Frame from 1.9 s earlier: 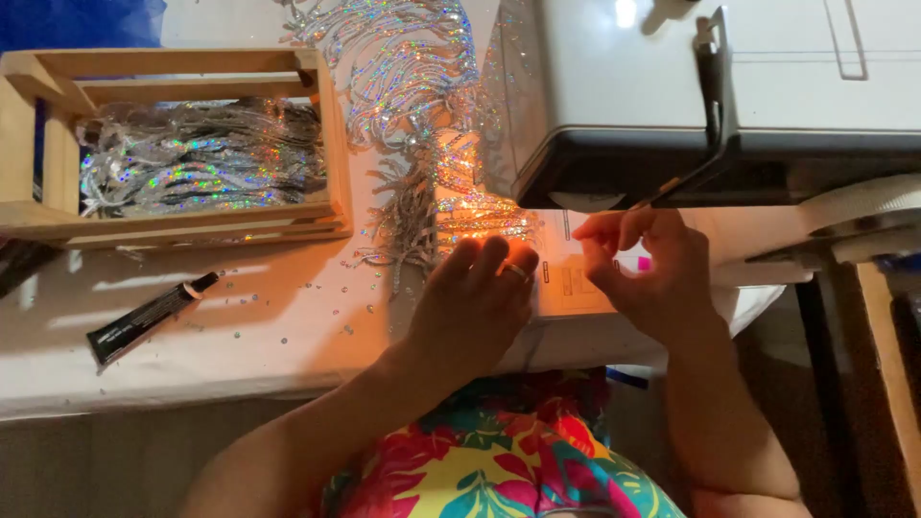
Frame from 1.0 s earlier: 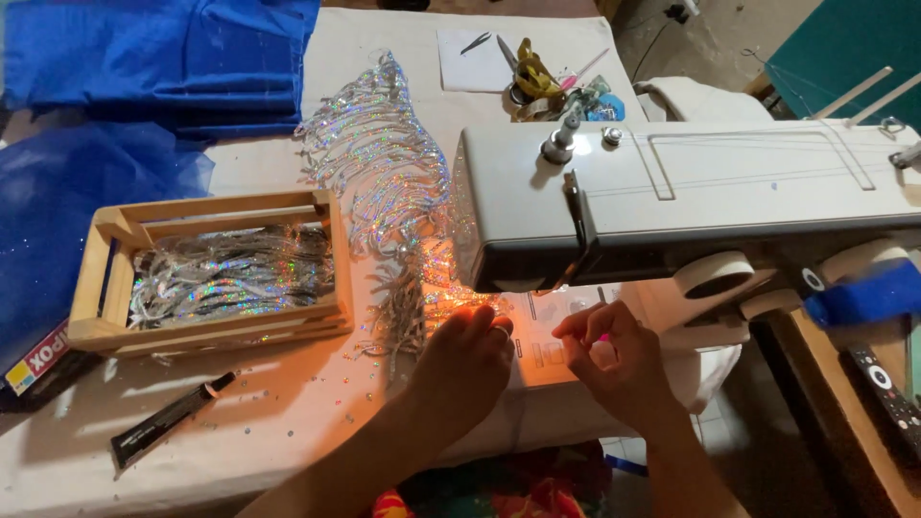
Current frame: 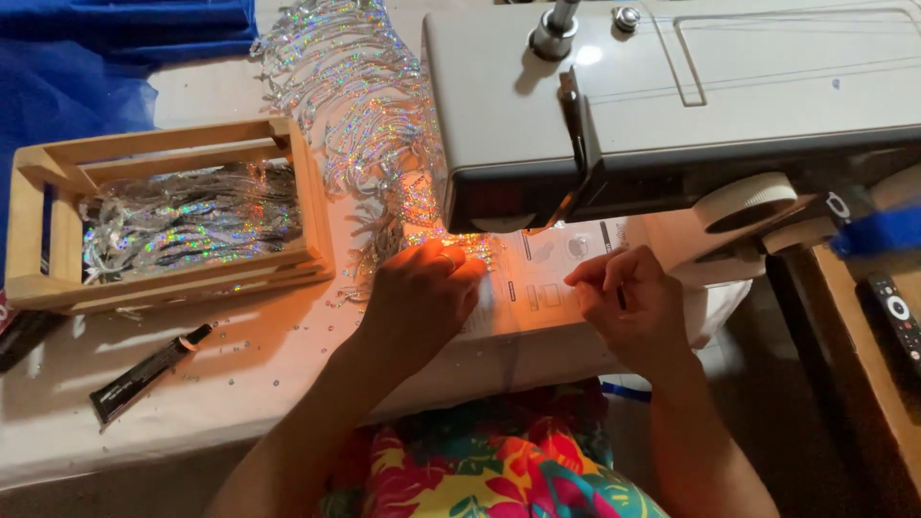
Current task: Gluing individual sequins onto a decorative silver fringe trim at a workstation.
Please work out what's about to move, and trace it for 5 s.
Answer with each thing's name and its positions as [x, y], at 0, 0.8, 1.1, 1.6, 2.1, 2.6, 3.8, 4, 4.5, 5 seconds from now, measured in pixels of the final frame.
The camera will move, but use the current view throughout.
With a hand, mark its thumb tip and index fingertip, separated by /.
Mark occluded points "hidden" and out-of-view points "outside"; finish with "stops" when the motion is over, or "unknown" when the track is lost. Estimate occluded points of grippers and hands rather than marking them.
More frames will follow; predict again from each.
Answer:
silver sequin strand: hidden hidden hidden hidden hidden [211, 231] [294, 367] [346, 377] [382, 377] [410, 372]
left hand: [464, 277]/[459, 293] [309, 325]/[271, 350] [33, 264]/[34, 368] [218, 245]/[231, 244] [260, 252]/[270, 250] [201, 230]/[205, 228] [274, 358]/[282, 354] [344, 390]/[341, 389] [351, 350]/[376, 346] [417, 379]/[412, 365]
right hand: [579, 287]/[601, 289] [608, 304]/[641, 303] [606, 309]/[628, 322] [619, 324]/[627, 326] [618, 340]/[622, 340] [613, 341]/[622, 344] [414, 411]/[434, 397] [373, 406]/[386, 370] [408, 379]/[457, 357] [416, 376]/[463, 369]

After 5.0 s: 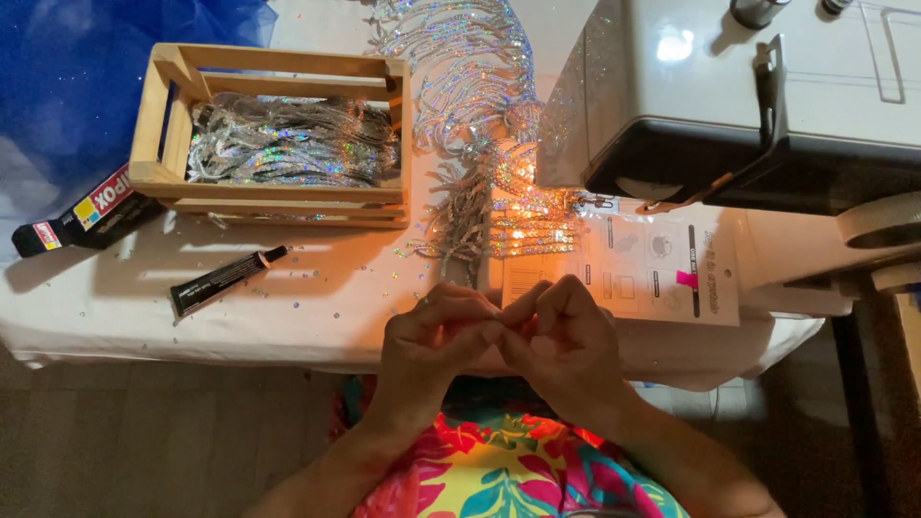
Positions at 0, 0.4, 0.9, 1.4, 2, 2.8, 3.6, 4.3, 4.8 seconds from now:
silver sequin strand: [498, 322] [520, 348] [533, 356] [519, 262] [531, 255] [536, 248] [534, 257] stops
left hand: [495, 333]/[493, 318] [514, 355]/[510, 350] [540, 361]/[530, 356] [453, 258]/[458, 250] [562, 292]/[562, 277] [565, 285]/[560, 273] [569, 289]/[570, 263] [436, 284]/[383, 318] [335, 175]/[341, 171]
right hand: [496, 330]/[545, 332] [554, 354]/[597, 332] [550, 359]/[604, 348] [596, 260]/[640, 263] [581, 260]/[624, 262] [592, 262]/[634, 270] [639, 268]/[668, 280] [693, 287]/[728, 300] [693, 320]/[714, 326]

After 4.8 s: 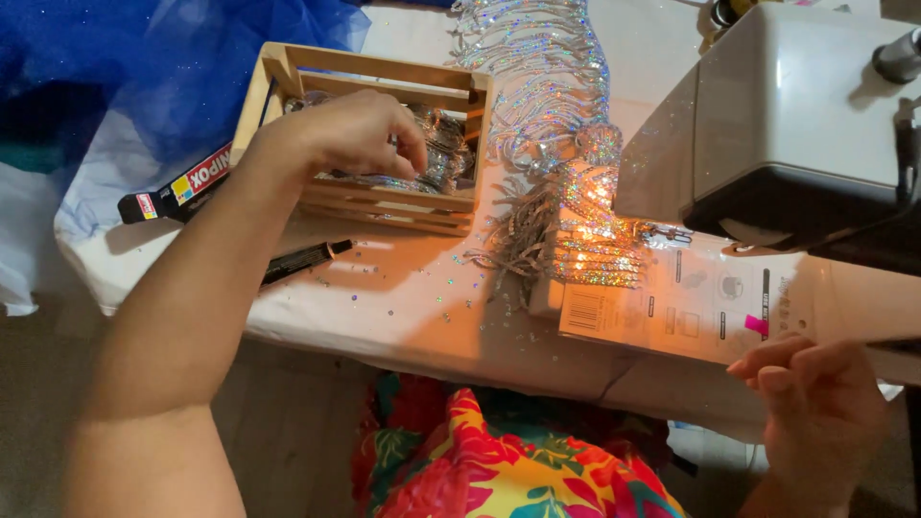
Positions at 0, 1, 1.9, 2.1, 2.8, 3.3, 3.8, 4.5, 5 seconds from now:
silver sequin strand: hidden [418, 167] [409, 155] [413, 157] [422, 158] [416, 156] [407, 149] [600, 327] [617, 327]
left hand: [409, 178]/[415, 175] [406, 162]/[411, 166] [392, 152]/[419, 137] [403, 156]/[422, 145] [402, 163]/[413, 158] [394, 176]/[417, 163] [395, 152]/[405, 160] [581, 319]/[583, 312] [602, 323]/[604, 318]
right hand: [765, 367]/[787, 376] [762, 377]/[785, 382] [750, 384]/[774, 390] [749, 384]/[772, 387] [429, 191]/[450, 168] [435, 138]/[440, 143] [433, 139]/[442, 169] [613, 326]/[649, 373] [631, 342]/[684, 365]

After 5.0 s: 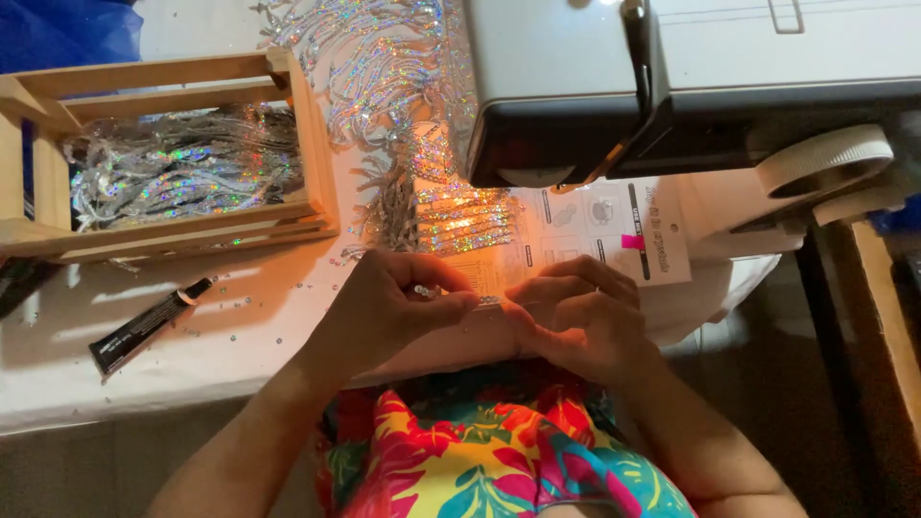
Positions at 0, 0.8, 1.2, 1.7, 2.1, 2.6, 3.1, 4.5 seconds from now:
silver sequin strand: [484, 301] [494, 251] [493, 251] [493, 250] [493, 248] [487, 247] [483, 247] [469, 259]
left hand: [469, 300]/[474, 293] [463, 270]/[493, 250] [463, 272]/[489, 257] [469, 270]/[486, 265] [469, 269]/[483, 272] [466, 266]/[483, 269] [462, 267]/[476, 275] [509, 315]/[482, 254]
right hand: [499, 313]/[550, 323] [513, 245]/[551, 262] [513, 257]/[537, 268] [527, 256]/[548, 261] [531, 260]/[548, 259] [529, 261]/[525, 256] stops

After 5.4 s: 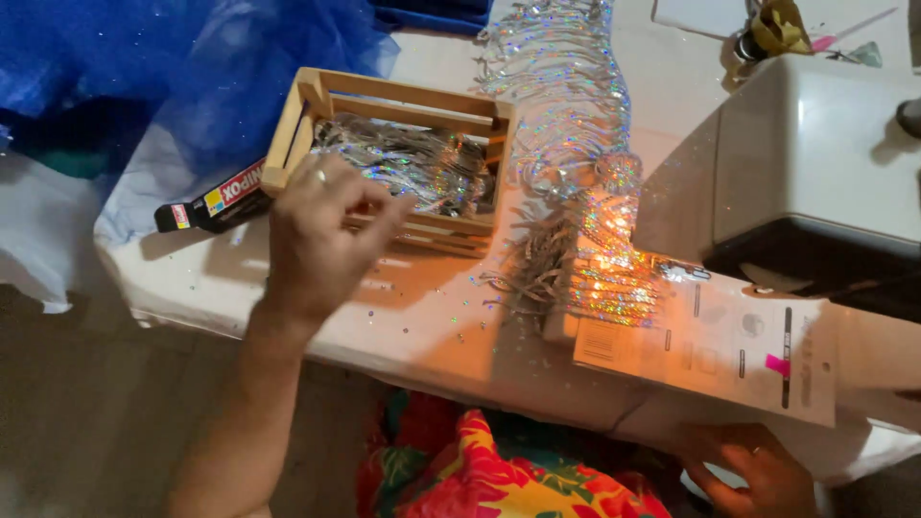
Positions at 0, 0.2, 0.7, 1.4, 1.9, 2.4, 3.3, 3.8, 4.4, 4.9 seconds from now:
silver sequin strand: hidden hidden hidden [397, 169] [396, 157] [471, 324] [498, 357] [494, 358] [609, 346] [598, 324]
left hand: [411, 194]/[377, 216] [392, 152]/[394, 163] [430, 215]/[419, 205] [393, 165]/[391, 165] [352, 132]/[349, 144] [449, 303]/[442, 312] [486, 350]/[481, 356] [481, 359]/[480, 359] [563, 343]/[556, 350] [535, 317]/[535, 317]
right hand: [693, 464]/[696, 427] [706, 451]/[692, 435] [704, 468]/[720, 473] [691, 479]/[694, 471] [650, 501]/[649, 483] [485, 403]/[478, 379] [486, 395]/[491, 392] [503, 393]/[488, 383] [668, 357]/[674, 352] [667, 337]/[676, 342]

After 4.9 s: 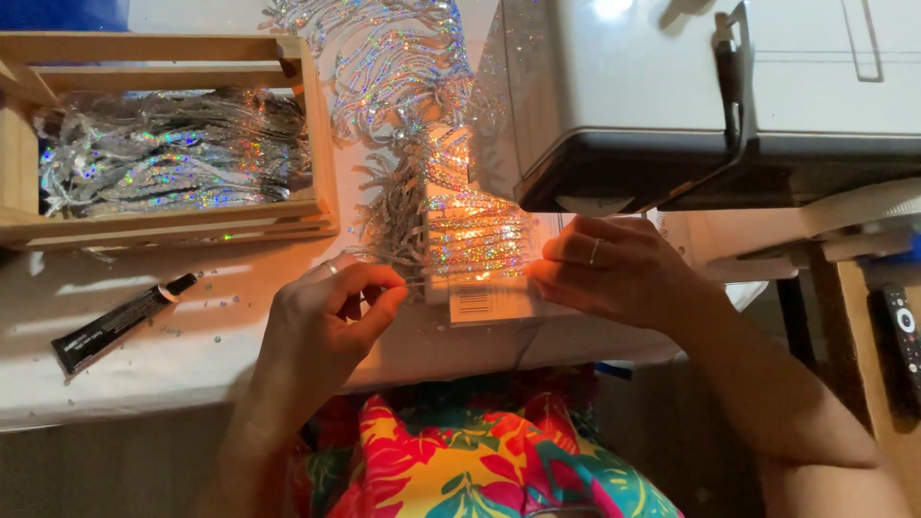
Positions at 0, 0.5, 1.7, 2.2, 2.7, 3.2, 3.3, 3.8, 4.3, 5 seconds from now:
left hand: [396, 294]/[396, 294] [375, 288]/[376, 285] [517, 320]/[512, 277] [515, 320]/[500, 298] [518, 315]/[509, 287] [513, 313]/[515, 275] [517, 315]/[518, 277] [440, 337]/[419, 348] [134, 162]/[114, 194] [246, 199]/[249, 193]
right hand: [534, 275]/[543, 278] [532, 270]/[534, 271] [545, 281]/[541, 268] [531, 286]/[530, 280] [531, 276]/[525, 282] [572, 270]/[549, 263] [580, 270]/[565, 269] [740, 461]/[781, 442] [659, 347]/[647, 377] [624, 316]/[620, 335]

